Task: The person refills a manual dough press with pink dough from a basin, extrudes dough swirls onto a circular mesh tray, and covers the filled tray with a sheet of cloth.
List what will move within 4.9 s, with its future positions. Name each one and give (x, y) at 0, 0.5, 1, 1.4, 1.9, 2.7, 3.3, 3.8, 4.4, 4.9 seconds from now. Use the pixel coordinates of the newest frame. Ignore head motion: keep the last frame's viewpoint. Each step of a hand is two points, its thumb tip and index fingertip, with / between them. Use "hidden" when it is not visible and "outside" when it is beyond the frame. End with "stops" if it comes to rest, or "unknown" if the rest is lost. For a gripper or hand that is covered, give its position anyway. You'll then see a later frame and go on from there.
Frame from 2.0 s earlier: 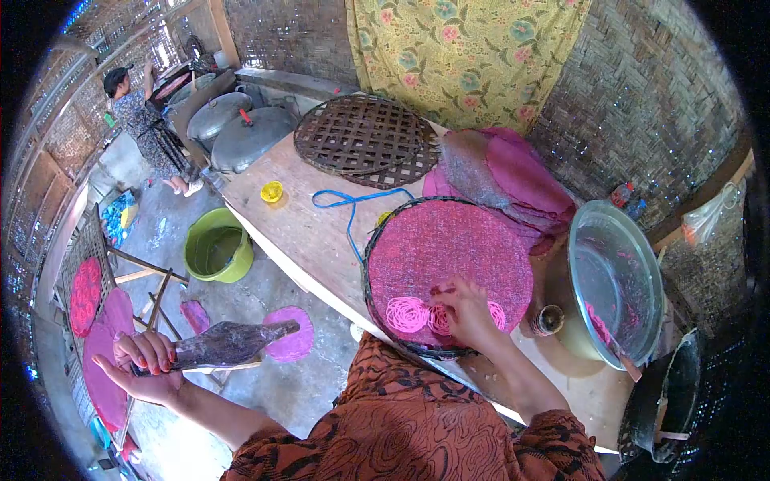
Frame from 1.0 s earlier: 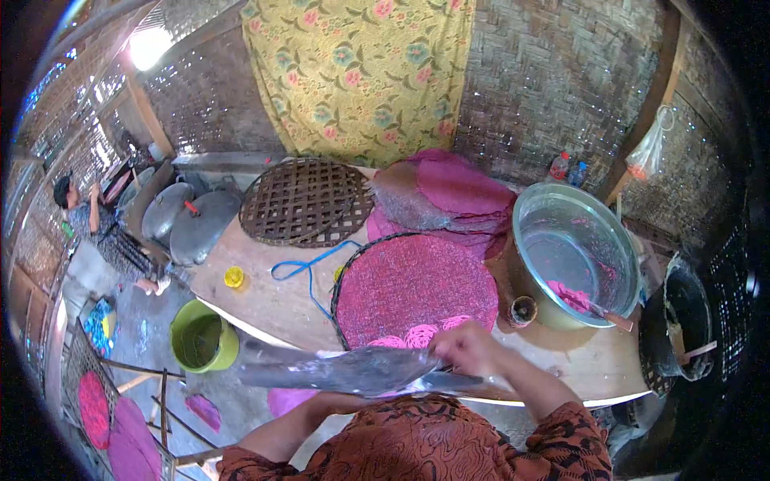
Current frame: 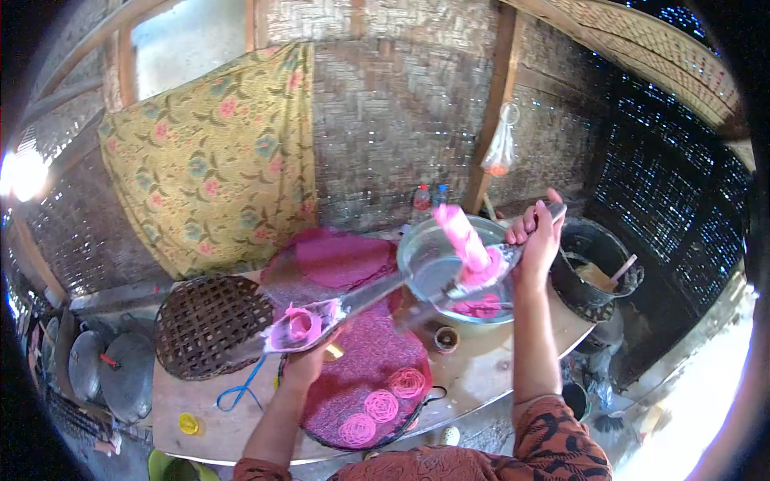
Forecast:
wooden press handle with plunger: (479, 272) (451, 242) (461, 239) (464, 236) (476, 224) (370, 306) (210, 406) (217, 401) (224, 397) (224, 386)
wooden press handle with brass barrel: (303, 326) (384, 236) (438, 229) (442, 236) (455, 236) (377, 249) (290, 355) (257, 326) (246, 315) (260, 316)
wooden dough spatula: (503, 304) (499, 302) (525, 270) (508, 283) (493, 292) (507, 240) (336, 348) (316, 330) (300, 328) (322, 335)
left hand: (341, 337)/(334, 310) (413, 234)/(408, 222) (455, 230)/(447, 226) (456, 237)/(456, 227) (467, 234)/(461, 224) (397, 253)/(384, 239) (311, 358)/(281, 333) (273, 325)/(261, 315) (266, 312)/(253, 300) (275, 313)/(254, 299)
right hand: (538, 207)/(543, 196) (513, 309)/(506, 302) (549, 261)/(537, 262) (526, 280)/(523, 280) (505, 286)/(494, 284) (554, 246)/(534, 240) (380, 360)/(338, 350) (383, 326)/(348, 307) (357, 358)/(324, 330) (363, 355)/(344, 334)

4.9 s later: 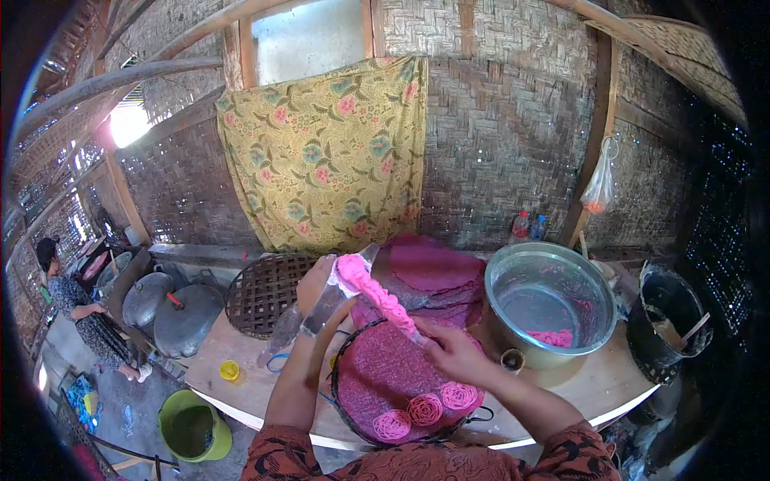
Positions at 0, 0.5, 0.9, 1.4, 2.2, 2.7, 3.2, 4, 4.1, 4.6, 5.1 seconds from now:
wooden press handle with plunger: (284, 333) (304, 312) (433, 357) (458, 318) (403, 320) (386, 338) (360, 351) (362, 359) (364, 358) (392, 347) (403, 343)
wooden press handle with brass barrel: (343, 281) (245, 285) (328, 306) (397, 339) (387, 356) (363, 368) (352, 372) (356, 380) (359, 377) (386, 365) (396, 360)
wooden dough spatula: (395, 313) (554, 333) (559, 342) stops
left hand: (357, 282)/(342, 266) (279, 285)/(272, 271) (357, 307)/(357, 303) (390, 326)/(383, 318) (414, 380)/(406, 342) (279, 291)/(322, 275) (279, 320)/(295, 320) (275, 327)/(292, 329) (281, 325)/(297, 329) (310, 312)/(326, 317) (316, 307)/(332, 313)
right hand: (427, 339)/(416, 314) (548, 325)/(551, 317) (471, 343)/(422, 371) (483, 311)/(451, 344) (422, 361)/(431, 307) (448, 353)/(421, 402) (392, 352)/(397, 386) (398, 360)/(405, 392) (398, 360)/(406, 390) (425, 345)/(428, 379) (435, 344)/(446, 378)

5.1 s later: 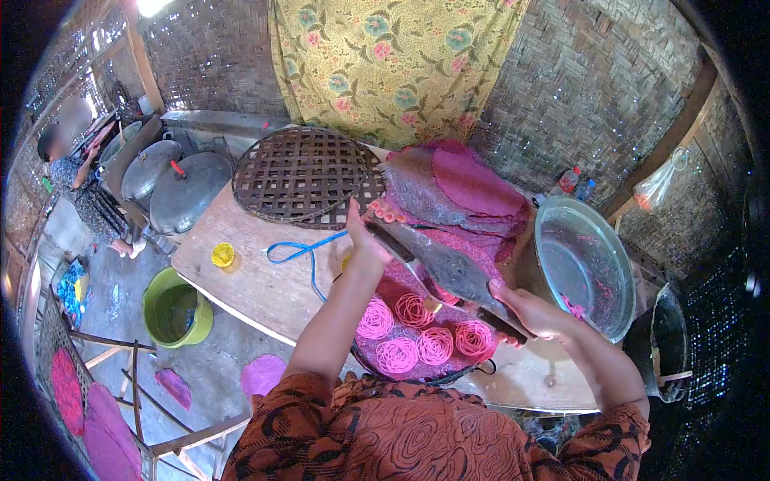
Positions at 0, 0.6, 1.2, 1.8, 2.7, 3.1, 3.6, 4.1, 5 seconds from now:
wooden press handle with plunger: (451, 269) (441, 273) (476, 260) (477, 268) (437, 298) (590, 277) (690, 300) (589, 196) (550, 281)
wooden press handle with brass barrel: (436, 289) (430, 290) (465, 276) (465, 281) (424, 329) (517, 389) (515, 236) (548, 75) (554, 202)
wooden dough spatula: (575, 311) (575, 311) (575, 311) (575, 311) (575, 311) (575, 311) (575, 311) (600, 303) (602, 312)
left hand: (348, 195)/(369, 208) (357, 195)/(374, 213) (398, 182)/(414, 200) (397, 183)/(414, 203) (451, 340)/(456, 310) (494, 364)/(513, 341) (525, 274)/(537, 252) (555, 94)/(554, 101) (557, 213)/(555, 217)
right hand: (492, 284)/(485, 327) (475, 293)/(472, 323) (511, 280)/(508, 319) (515, 287)/(516, 327) (504, 300)/(511, 308) (549, 389)/(557, 340) (728, 258)/(739, 242) (603, 306)/(604, 310) (610, 326)/(604, 326)

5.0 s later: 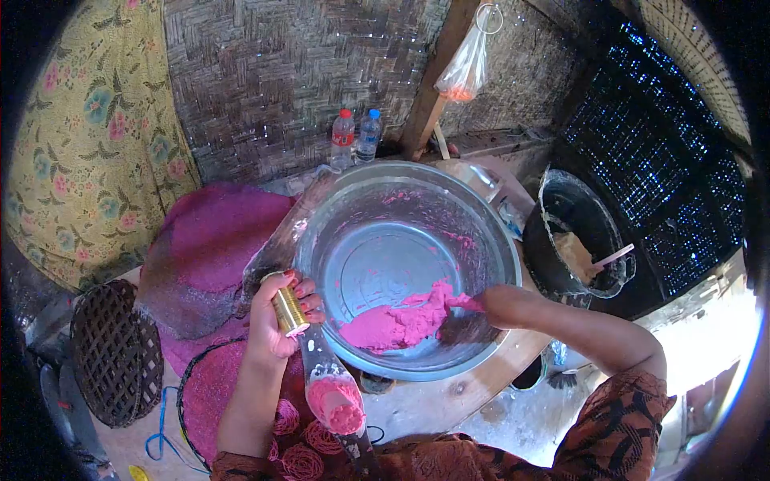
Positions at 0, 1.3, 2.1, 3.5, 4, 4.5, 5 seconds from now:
wooden press handle with plunger: (333, 397) (334, 398) (212, 457) hidden hidden outside (130, 463)
wooden press handle with brass barrel: (274, 262) (271, 267) (44, 268) (131, 478) (121, 434) (122, 424) (143, 401)
wooden dough spatula: (467, 303) (441, 304) (582, 277) hidden hidden outside (190, 462)
left hand: (287, 277)/(290, 283) (290, 273)/(293, 285) (71, 302)/(85, 297) outside/(119, 464) (140, 438)/(120, 422) (149, 428)/(132, 415) (143, 395)/(113, 379)
right hand: (490, 314)/(482, 312) (460, 317)/(455, 310) (645, 332)/(629, 304) unknown

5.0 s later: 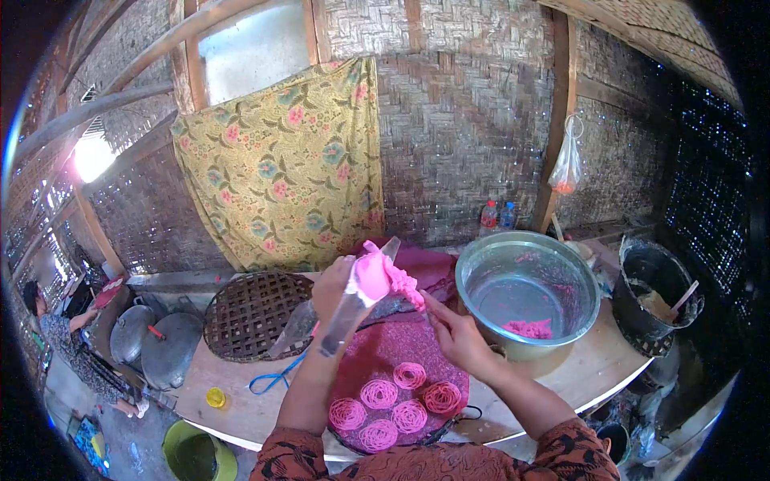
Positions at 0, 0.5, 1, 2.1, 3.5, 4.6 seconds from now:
wooden press handle with plunger: (298, 327) (352, 346) (416, 364) (392, 327) (314, 329) (348, 317)
wooden press handle with brass barrel: (366, 283) (345, 271) (325, 280) (351, 373) (310, 348) (343, 337)
wooden dough spatula: (407, 286) (535, 328) (545, 333) (545, 333) hidden hidden
left hand: (369, 279)/(356, 263) (359, 267)/(345, 258) (339, 292)/(341, 285) (314, 376)/(333, 324) (240, 303)/(255, 300) (276, 292)/(290, 291)
right hand: (439, 326)/(429, 294) (539, 316)/(541, 314) (448, 322)/(388, 337) (446, 392)/(401, 422) (346, 348)/(352, 364) (375, 324)/(390, 351)

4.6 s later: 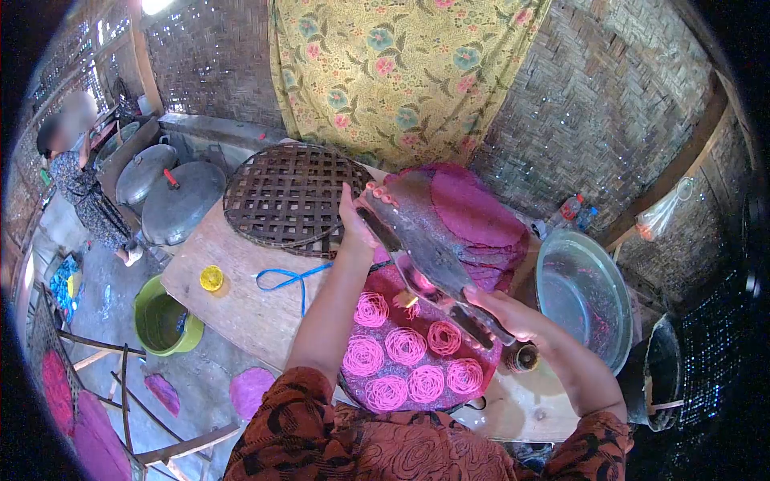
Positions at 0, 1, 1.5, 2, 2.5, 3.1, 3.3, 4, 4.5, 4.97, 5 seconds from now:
wooden press handle with plunger: (433, 259) (444, 246) (441, 231) (448, 238) (463, 233) (475, 264) (480, 263) (476, 259) (405, 242) (406, 230) (403, 229)
wooden press handle with brass barrel: (416, 280) (427, 261) (430, 249) (437, 254) (450, 246) (463, 280) (472, 279) (466, 273) (396, 259) (398, 251) (395, 250)
left hand: (345, 183)/(367, 190) (358, 165)/(379, 180) (356, 167)/(372, 177) (363, 170)/(381, 179) (385, 152)/(400, 169) (399, 186)/(412, 201) (406, 188)/(418, 202) (407, 170)/(417, 193) (316, 182)/(334, 192) (320, 175)/(332, 188) (318, 173)/(330, 186)
right hand: (473, 289)/(464, 321) (477, 272)/(460, 296) (479, 249)/(475, 281) (483, 257)/(481, 287) (498, 256)/(488, 283) (510, 283)/(508, 317) (514, 282)/(515, 316) (505, 288)/(500, 305) (435, 250)/(440, 284) (440, 242)/(454, 278) (438, 242)/(451, 277)

